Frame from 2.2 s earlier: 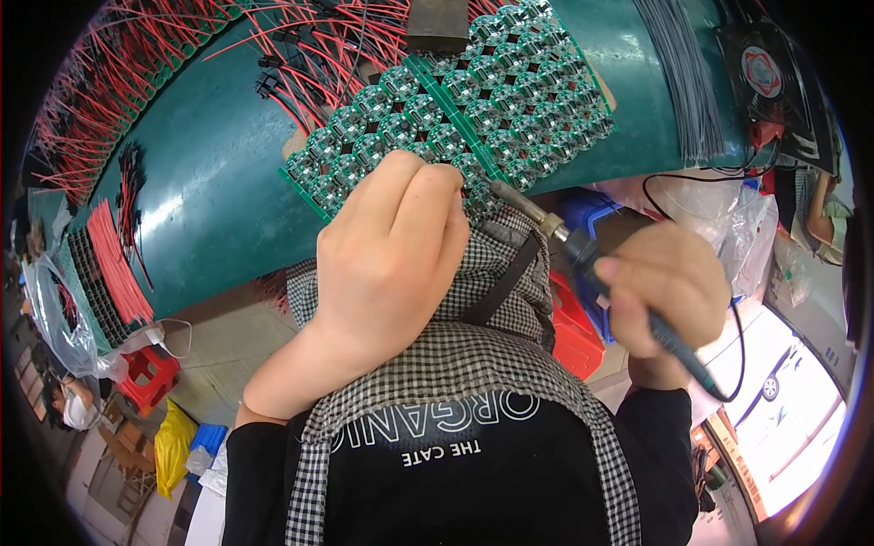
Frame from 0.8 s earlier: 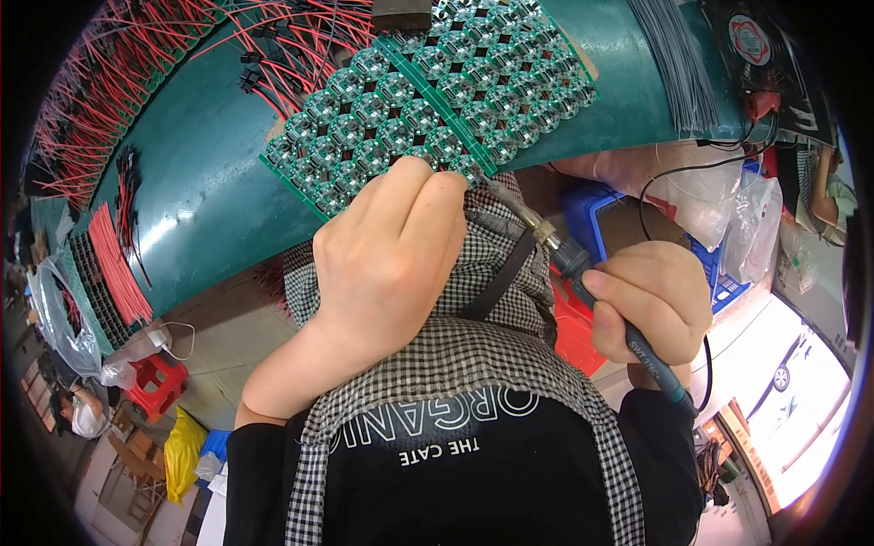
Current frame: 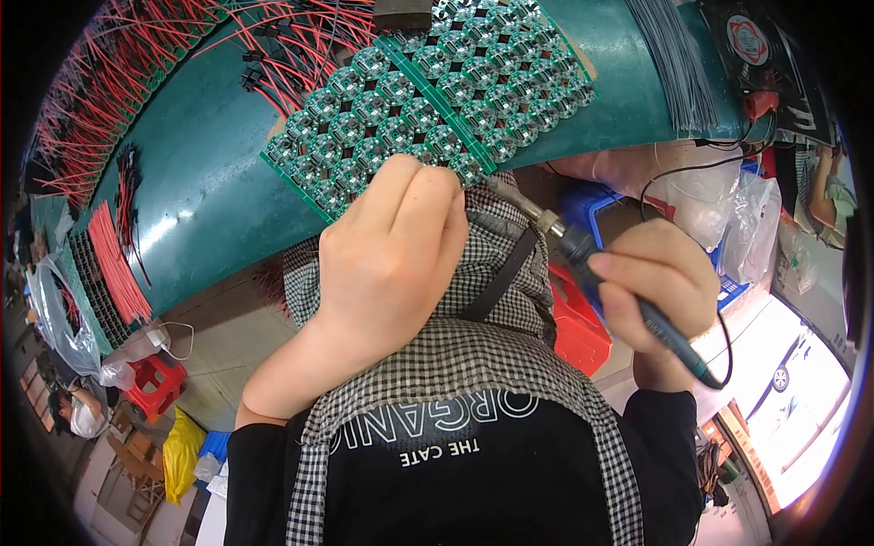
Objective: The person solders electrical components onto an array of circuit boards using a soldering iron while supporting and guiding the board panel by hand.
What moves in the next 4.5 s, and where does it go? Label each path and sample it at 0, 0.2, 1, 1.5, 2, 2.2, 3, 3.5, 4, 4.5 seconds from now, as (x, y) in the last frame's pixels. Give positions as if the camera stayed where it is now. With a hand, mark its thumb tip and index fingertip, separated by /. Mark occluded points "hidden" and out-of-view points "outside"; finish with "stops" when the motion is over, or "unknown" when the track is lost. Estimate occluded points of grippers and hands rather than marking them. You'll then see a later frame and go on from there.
soldering iron: (594, 265) (620, 260) (613, 249) (601, 244) (616, 229) (607, 221) (628, 243) (612, 245) (624, 227) (584, 193)
thin solder wire: (463, 184) (463, 185) (481, 174) (475, 163) (469, 152) (468, 148) (410, 155) (197, 97) (428, 137) (440, 127)
left hand: (447, 205)/(448, 195) (447, 196)/(448, 188) (459, 183)/(463, 177) (454, 184)/(459, 180) (444, 166)/(447, 158) (443, 164)/(444, 161) (404, 167)/(405, 153) (170, 136)/(158, 107) (421, 150)/(416, 140) (417, 155)/(416, 142)
right hand: (587, 280)/(595, 259) (634, 275)/(632, 252) (614, 265)/(627, 242) (598, 266)/(612, 241) (623, 245)/(632, 217) (605, 237)/(618, 210) (638, 260)/(641, 232) (624, 253)/(625, 235) (636, 243)/(641, 217) (581, 216)/(594, 180)

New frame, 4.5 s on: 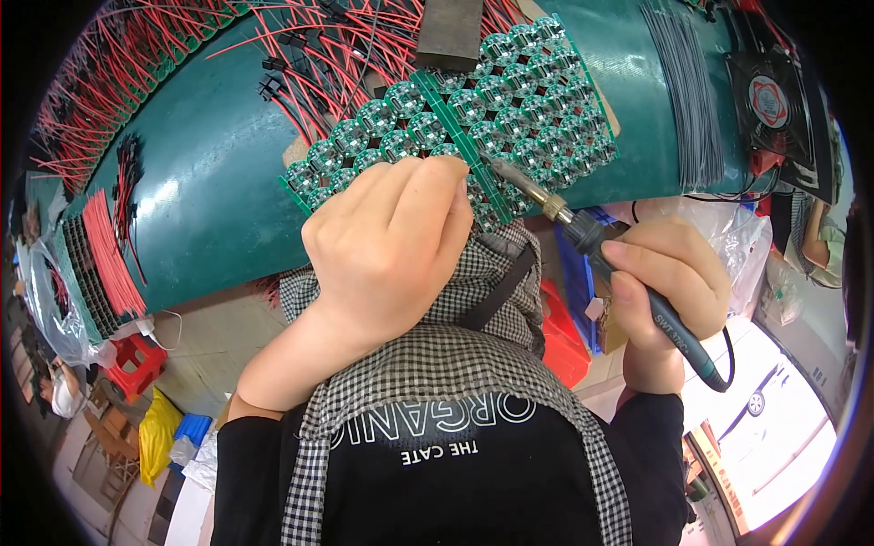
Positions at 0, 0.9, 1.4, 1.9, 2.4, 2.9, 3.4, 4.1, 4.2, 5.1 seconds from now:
soldering iron: (601, 251) (598, 249) (601, 253) (595, 251) (616, 249) (586, 272) (614, 249) (597, 221) (596, 220) (591, 204)
thin solder wire: (474, 164) (474, 160) hidden hidden hidden hidden (452, 146) (452, 142) (452, 141) (434, 116)
left hand: (446, 187)/(449, 177) (447, 175)/(451, 177) (450, 175)/(457, 180) (432, 187)/(443, 169) (432, 159)/(433, 155) (426, 179)/(427, 178) (426, 171)/(425, 166) (421, 167)/(423, 168) (422, 166)/(425, 167) (410, 144)/(411, 125)
right hand: (594, 271)/(612, 243) (593, 275)/(608, 242) (593, 277)/(610, 253) (585, 277)/(598, 249) (620, 264)/(632, 241) (583, 289)/(594, 269) (618, 272)/(631, 242) (594, 244)/(611, 210) (594, 245)/(607, 207) (591, 232)/(606, 194)

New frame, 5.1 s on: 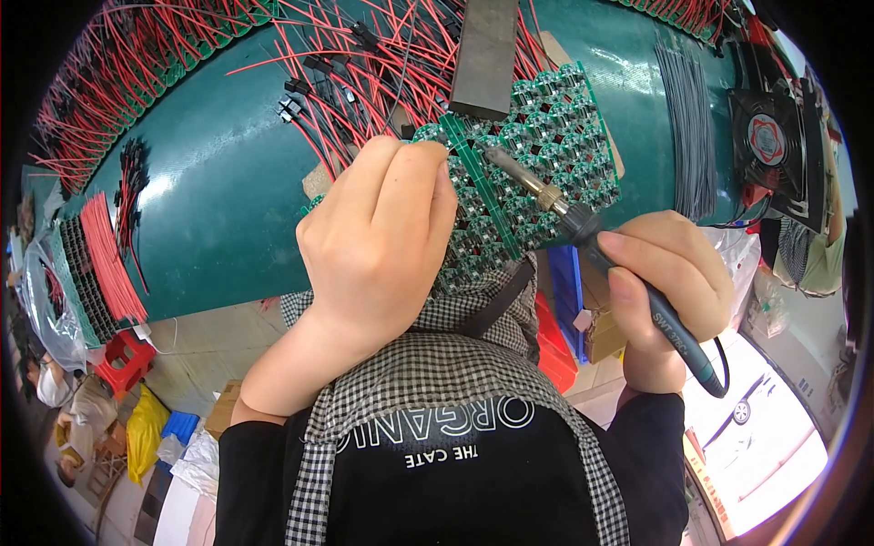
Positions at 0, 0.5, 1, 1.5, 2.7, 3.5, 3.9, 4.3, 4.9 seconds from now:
soldering iron: (595, 243) (590, 231) (591, 241) (624, 224) (613, 204) (618, 219) (609, 218) (582, 245) (640, 251)
thin solder wire: (455, 147) (453, 144) (452, 147) hidden (470, 132) (463, 134) hidden hidden hidden
left hand: (429, 171)/(433, 156) (426, 171)/(432, 159) (419, 177)/(424, 165) (434, 155)/(446, 151) (447, 152)/(447, 149) (439, 155)/(446, 141) (442, 154)/(447, 145) (440, 154)/(449, 144) (455, 184)/(463, 170)
right hand: (593, 267)/(610, 236) (586, 255)/(602, 224) (589, 272)/(605, 236) (630, 238)/(641, 212) (623, 228)/(625, 190) (632, 234)/(639, 211) (617, 240)/(621, 209) (578, 262)/(585, 243) (667, 274)/(663, 244)

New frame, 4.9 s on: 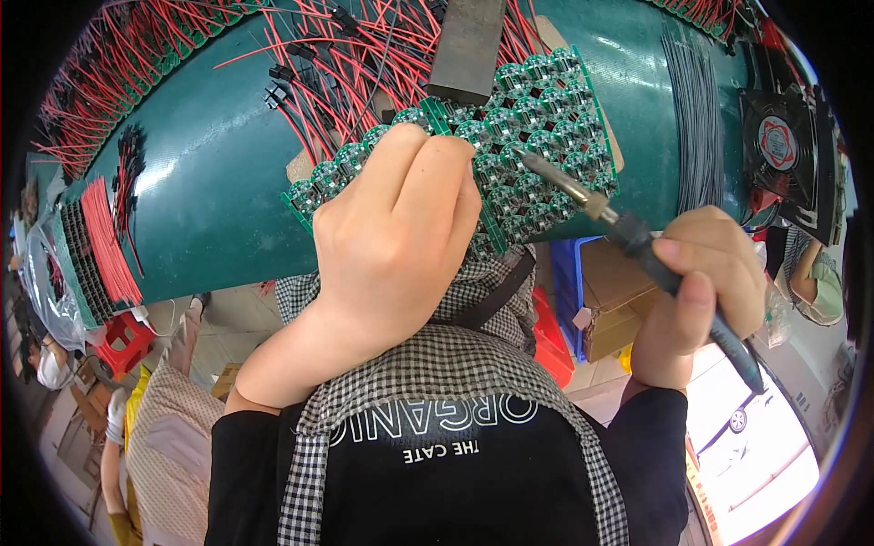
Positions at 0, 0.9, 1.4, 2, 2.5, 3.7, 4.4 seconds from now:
soldering iron: (642, 250) (610, 245) (610, 250) (609, 241) (577, 275) (613, 275) (613, 285)
left hand: (452, 172)/(459, 157) (458, 169)/(459, 169) (452, 174)/(460, 171) (459, 170)/(460, 170) (458, 169)/(457, 165) (474, 197)/(482, 194) (472, 196)/(477, 197)
right hand: (669, 277)/(666, 244) (607, 267)/(620, 243) (614, 268)/(627, 242) (603, 262)/(622, 239) (566, 291)/(582, 275) (612, 285)/(626, 270) (615, 299)/(625, 280)

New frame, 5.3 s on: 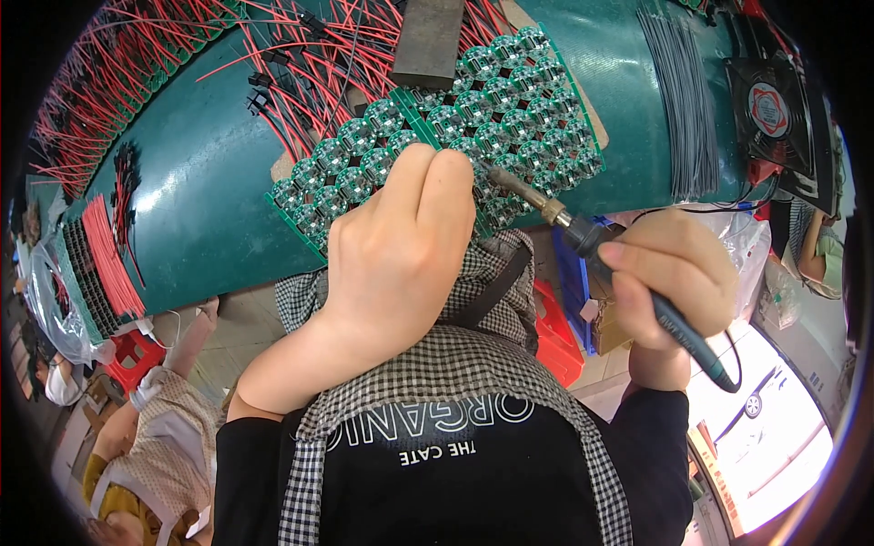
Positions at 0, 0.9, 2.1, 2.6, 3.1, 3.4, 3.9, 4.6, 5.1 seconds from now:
soldering iron: (601, 255) (603, 286) (594, 294) (576, 301) (625, 300) (603, 309) (605, 292) (595, 306) (594, 313)
thin solder wire: hidden (494, 193) (486, 193) (487, 205) (487, 217) (502, 220) (500, 219) (497, 217) hidden
left hand: (448, 185)/(444, 196) (459, 213)/(467, 214) (453, 215)/(460, 216) (456, 214)/(466, 209) (459, 231)/(463, 237) (462, 237)/(472, 247) (465, 228)/(478, 226) (459, 233)/(462, 253) (467, 232)/(470, 250)
right hand: (600, 269)/(613, 249) (606, 293)/(612, 279) (605, 316)/(606, 290) (572, 321)/(577, 306) (653, 326)/(639, 298) (616, 331)/(614, 308) (601, 309)/(616, 291) (593, 323)/(606, 307) (582, 330)/(599, 315)

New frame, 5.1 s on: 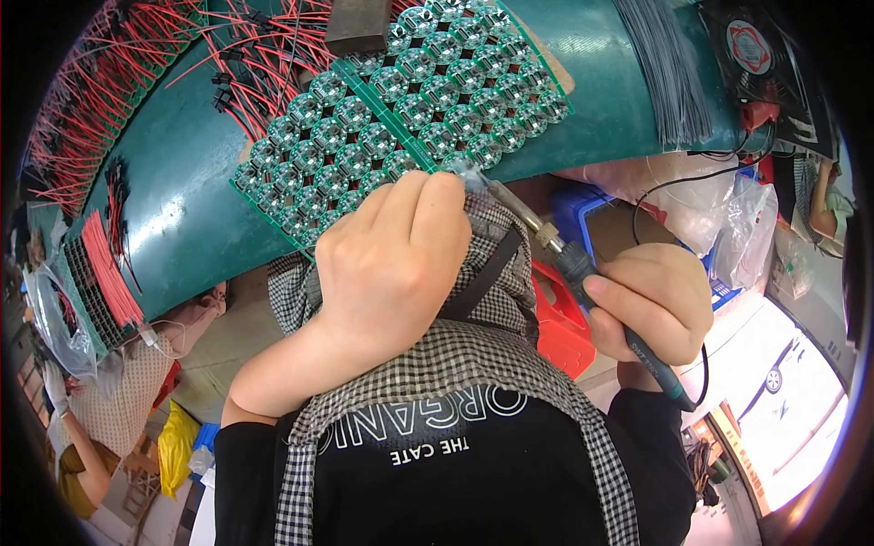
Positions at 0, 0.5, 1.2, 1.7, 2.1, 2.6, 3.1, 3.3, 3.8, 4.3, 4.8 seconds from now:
soldering iron: (584, 278) (583, 268) (621, 254) (622, 240) (612, 239) (607, 253) (575, 274) (589, 265) (575, 272) (639, 232) (612, 222)
thin solder wire: hidden hidden (482, 177) (492, 162) (488, 162) (483, 161) (480, 159) (474, 156) (460, 148) (445, 140) (471, 137)
left hand: (436, 205)/(437, 221) (440, 206)/(446, 199) (443, 196)/(454, 188) (458, 181)/(461, 179) (459, 182)/(463, 182) (451, 189)/(451, 192) (449, 189)/(451, 194) (460, 188)/(459, 195) (458, 188)/(460, 185) (413, 150)/(419, 142) (444, 157)/(452, 141)
right hand: (574, 299)/(590, 280) (576, 290)/(592, 274) (625, 270)/(635, 246) (617, 255)/(631, 232) (604, 262)/(619, 235) (603, 272)/(618, 249) (564, 290)/(576, 279) (578, 283)/(594, 265) (564, 286)/(570, 276) (650, 246)/(655, 220) (613, 245)/(627, 217)

